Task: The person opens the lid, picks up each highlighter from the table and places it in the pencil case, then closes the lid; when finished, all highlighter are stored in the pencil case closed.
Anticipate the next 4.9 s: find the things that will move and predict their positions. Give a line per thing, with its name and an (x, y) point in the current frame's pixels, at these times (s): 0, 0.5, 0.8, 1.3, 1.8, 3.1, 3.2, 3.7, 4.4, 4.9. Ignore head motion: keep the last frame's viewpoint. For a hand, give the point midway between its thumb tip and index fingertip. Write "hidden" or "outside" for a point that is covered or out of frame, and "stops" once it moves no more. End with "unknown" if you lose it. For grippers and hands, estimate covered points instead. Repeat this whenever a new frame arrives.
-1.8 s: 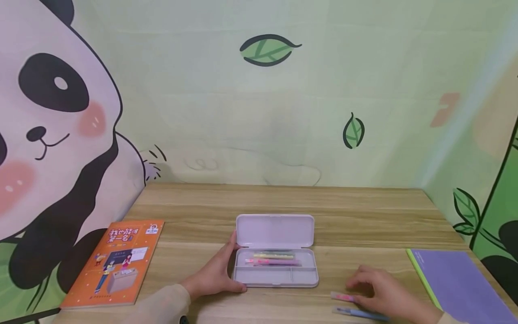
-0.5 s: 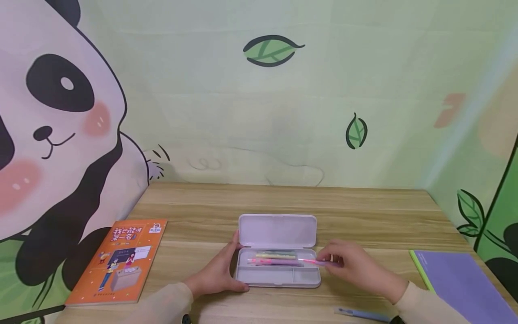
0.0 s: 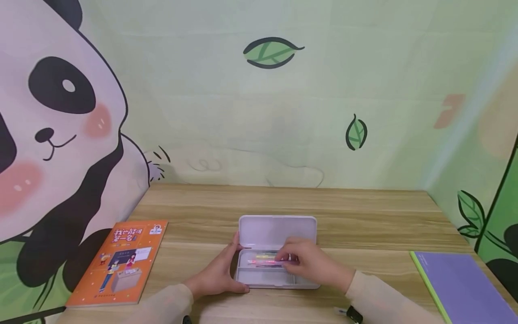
pink and purple highlighter: (280, 263) (266, 268) (264, 273) stops
blue highlighter: (342, 311) (342, 311) (342, 311) (342, 311) (342, 311) (361, 305) (360, 304) (342, 289) (290, 265) (268, 270)
right hand: (276, 256) (259, 261) (261, 258) (285, 259) (317, 265) (343, 296) (343, 294) (331, 281) (287, 258) (264, 263)

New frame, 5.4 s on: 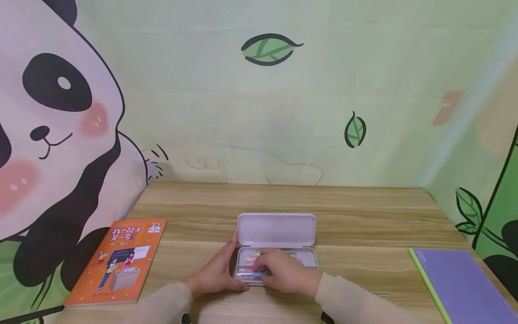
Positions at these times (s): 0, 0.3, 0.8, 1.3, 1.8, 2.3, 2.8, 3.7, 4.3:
gray-green highlighter: (359, 323) (359, 323) (359, 323) (359, 323) (359, 323) (359, 323) (360, 321) (305, 270) (269, 265)
right hand: (255, 266) (260, 263) (290, 266) (314, 277) (333, 297) (339, 308) (339, 310) (295, 263) (260, 256)

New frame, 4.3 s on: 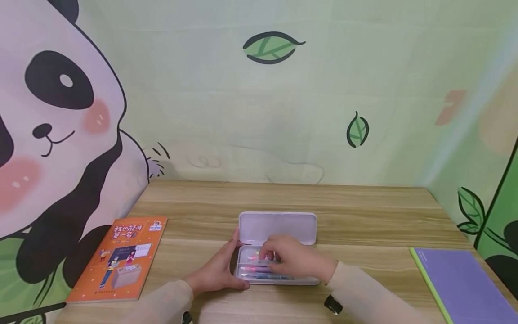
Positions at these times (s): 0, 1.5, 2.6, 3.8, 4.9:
left hand: (243, 247) (243, 247) (242, 233) (255, 211) (256, 259)
right hand: (261, 255) (301, 253) (311, 236) (298, 214) (299, 260)

